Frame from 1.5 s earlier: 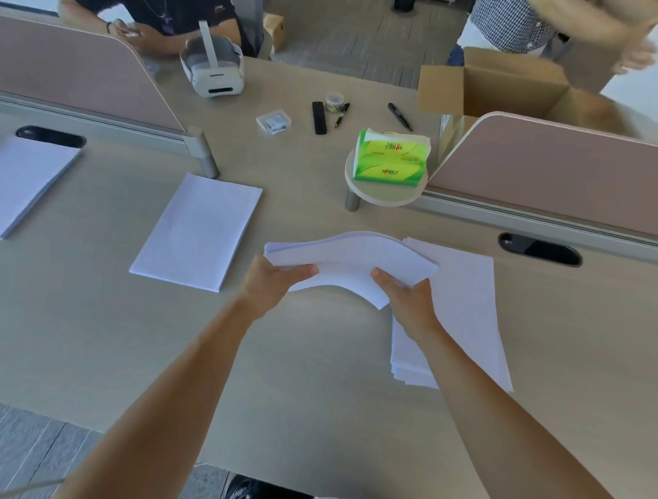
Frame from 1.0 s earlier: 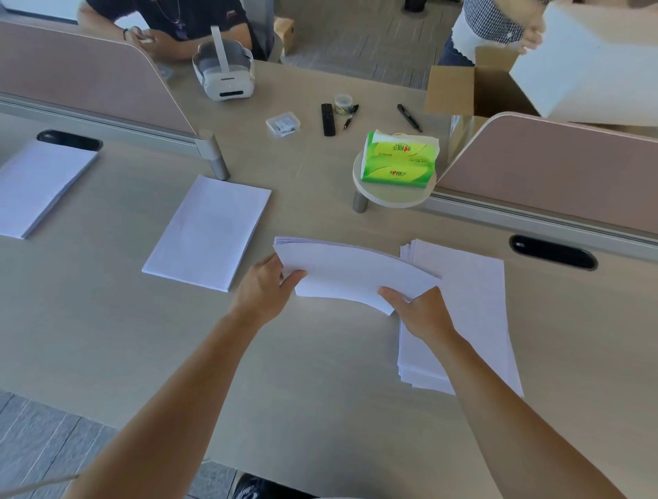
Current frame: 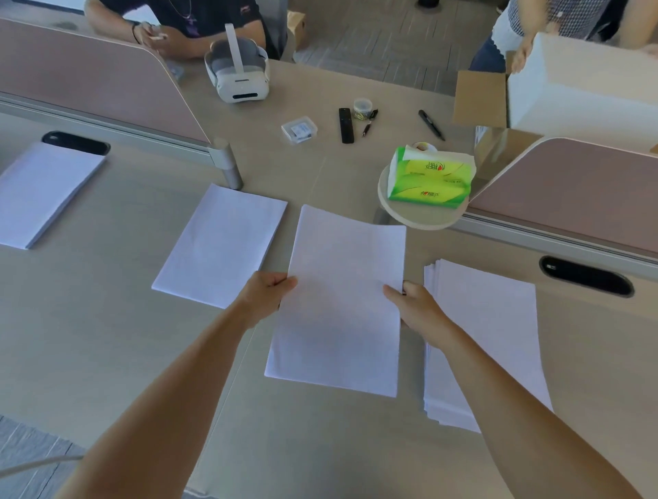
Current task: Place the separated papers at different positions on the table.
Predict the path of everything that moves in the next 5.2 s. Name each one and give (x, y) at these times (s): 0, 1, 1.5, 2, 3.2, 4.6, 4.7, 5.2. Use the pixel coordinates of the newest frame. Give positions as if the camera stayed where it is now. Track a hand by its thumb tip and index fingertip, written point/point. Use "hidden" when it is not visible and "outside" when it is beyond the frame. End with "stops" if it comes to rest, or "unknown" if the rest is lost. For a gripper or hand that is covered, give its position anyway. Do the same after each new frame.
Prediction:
stack of white paper: (341, 300) (341, 279) stops
stack of white paper: hidden hidden hidden (510, 353) (500, 347) outside outside outside
left hand: (297, 279)/(284, 298) (309, 249)/(296, 268) (354, 271)/(329, 265) (469, 330)/(441, 347) (470, 341)/(439, 344) outside/(608, 477) outside outside
right hand: (381, 285)/(388, 303) (387, 276)/(388, 293) (440, 294)/(439, 304) (534, 356)/(545, 361) (513, 347)/(522, 343) outside outside outside

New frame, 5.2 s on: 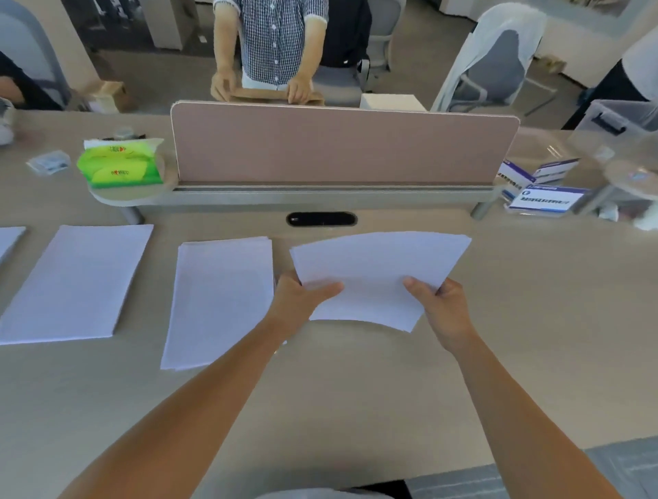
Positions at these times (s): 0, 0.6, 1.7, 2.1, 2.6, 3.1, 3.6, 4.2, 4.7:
stack of white paper: (375, 278) (405, 254) (380, 246) (357, 227) (341, 249) (339, 244) (326, 246) stops
left hand: (340, 286)/(335, 277) (352, 282)/(338, 290) (317, 268)/(303, 286) (308, 243)/(294, 258) (298, 262)/(292, 273) (292, 254)/(289, 268) (211, 287)/(180, 293) (191, 292)/(175, 302) (192, 296)/(180, 306)
right hand: (404, 280)/(405, 276) (408, 279)/(409, 273) (410, 271)/(413, 274) (388, 243)/(395, 254) (368, 263)/(377, 266) (377, 256)/(384, 260) (276, 271)/(287, 269) (251, 275)/(259, 269) (232, 279)/(248, 284)

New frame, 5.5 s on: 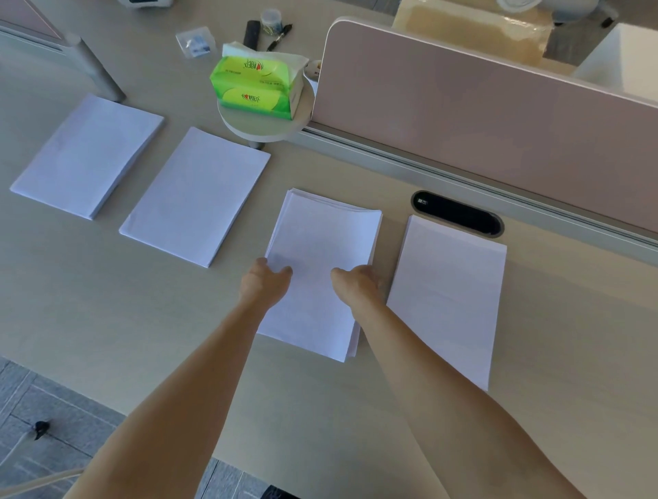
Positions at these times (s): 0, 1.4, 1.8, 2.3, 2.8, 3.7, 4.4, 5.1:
stack of white paper: (319, 274) (336, 240) (578, 300) outside outside outside outside outside
left hand: (286, 267)/(265, 259) (300, 233)/(298, 228) (478, 307)/(482, 322) outside outside outside outside outside
right hand: (335, 274)/(349, 276) (381, 249)/(374, 235) (622, 350)/(616, 345) outside outside outside outside outside

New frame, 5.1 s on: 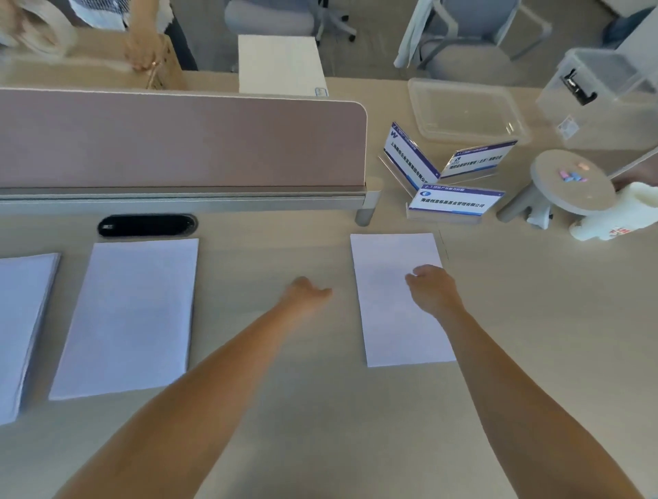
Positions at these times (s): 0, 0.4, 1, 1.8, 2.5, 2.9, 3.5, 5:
stack of white paper: hidden hidden hidden outside outside outside outside (286, 402)
left hand: (332, 291)/(322, 306) (115, 336)/(119, 349) outside outside outside outside outside (244, 398)/(239, 384)
right hand: (412, 274)/(413, 271) (174, 307)/(184, 321) outside outside/(21, 324) outside/(20, 319) outside (8, 328)/(19, 319) (335, 391)/(334, 391)

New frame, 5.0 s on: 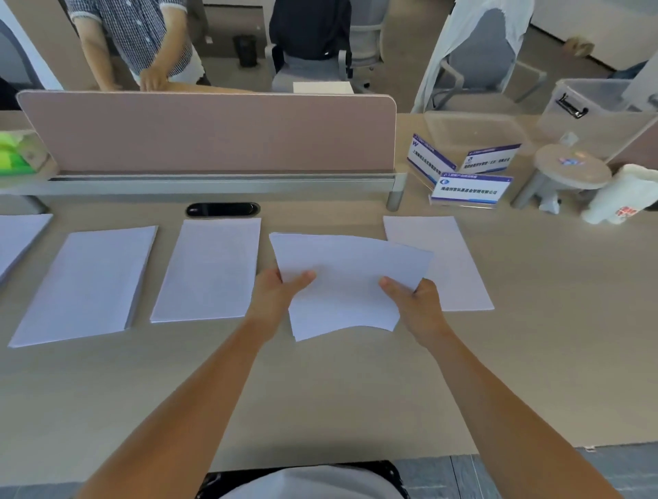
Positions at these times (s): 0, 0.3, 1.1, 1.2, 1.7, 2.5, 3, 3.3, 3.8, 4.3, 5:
stack of white paper: (345, 282) (348, 282) (398, 239) (422, 240) (541, 294) (530, 269) (524, 265) (524, 266) (531, 260) (503, 244) (503, 244)
left hand: (316, 273)/(313, 262) (320, 269)/(314, 263) (348, 203)/(354, 210) (374, 197)/(376, 196) (502, 236)/(498, 244) (512, 243)/(497, 256) (517, 236)/(496, 259) (513, 242)/(513, 259) (511, 240)/(515, 249) (484, 239)/(480, 247) (164, 284)/(166, 301)
right hand: (382, 280)/(381, 276) (382, 278)/(381, 273) (436, 223)/(433, 224) (464, 217)/(461, 215) (602, 253)/(590, 267) (562, 237)/(552, 244) (553, 234)/(548, 245) (553, 238)/(555, 246) (570, 241)/(574, 251) (562, 231)/(558, 249) (249, 240)/(248, 255)

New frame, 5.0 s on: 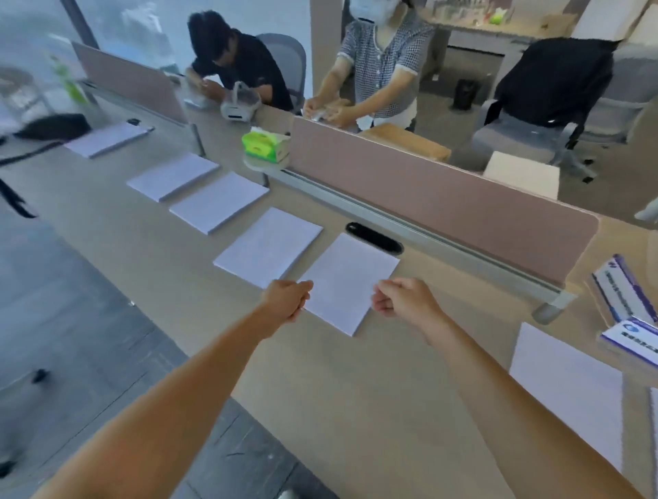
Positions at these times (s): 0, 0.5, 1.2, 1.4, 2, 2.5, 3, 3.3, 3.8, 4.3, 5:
stack of white paper: (268, 247) (268, 247) (268, 247) (268, 247) (269, 265) (262, 257) (306, 212) (330, 241) (378, 314) (409, 371) (414, 380)
left hand: (310, 284)/(306, 298) (210, 236)/(209, 242) (212, 206)/(211, 211) (231, 205)/(228, 210) (258, 218)/(253, 226) (250, 208)/(248, 216) (272, 170)/(273, 178) (290, 207)/(286, 202) (333, 267)/(330, 267) (379, 356)/(380, 332) (385, 352)/(376, 341)
right hand: (380, 286)/(373, 297) (267, 227)/(265, 235) (240, 206)/(238, 213) (265, 208)/(262, 211) (292, 234)/(291, 243) (272, 223)/(280, 235) (306, 202)/(311, 200) (324, 234)/(310, 231) (331, 311)/(367, 314) (413, 391)/(434, 378) (429, 398)/(439, 388)

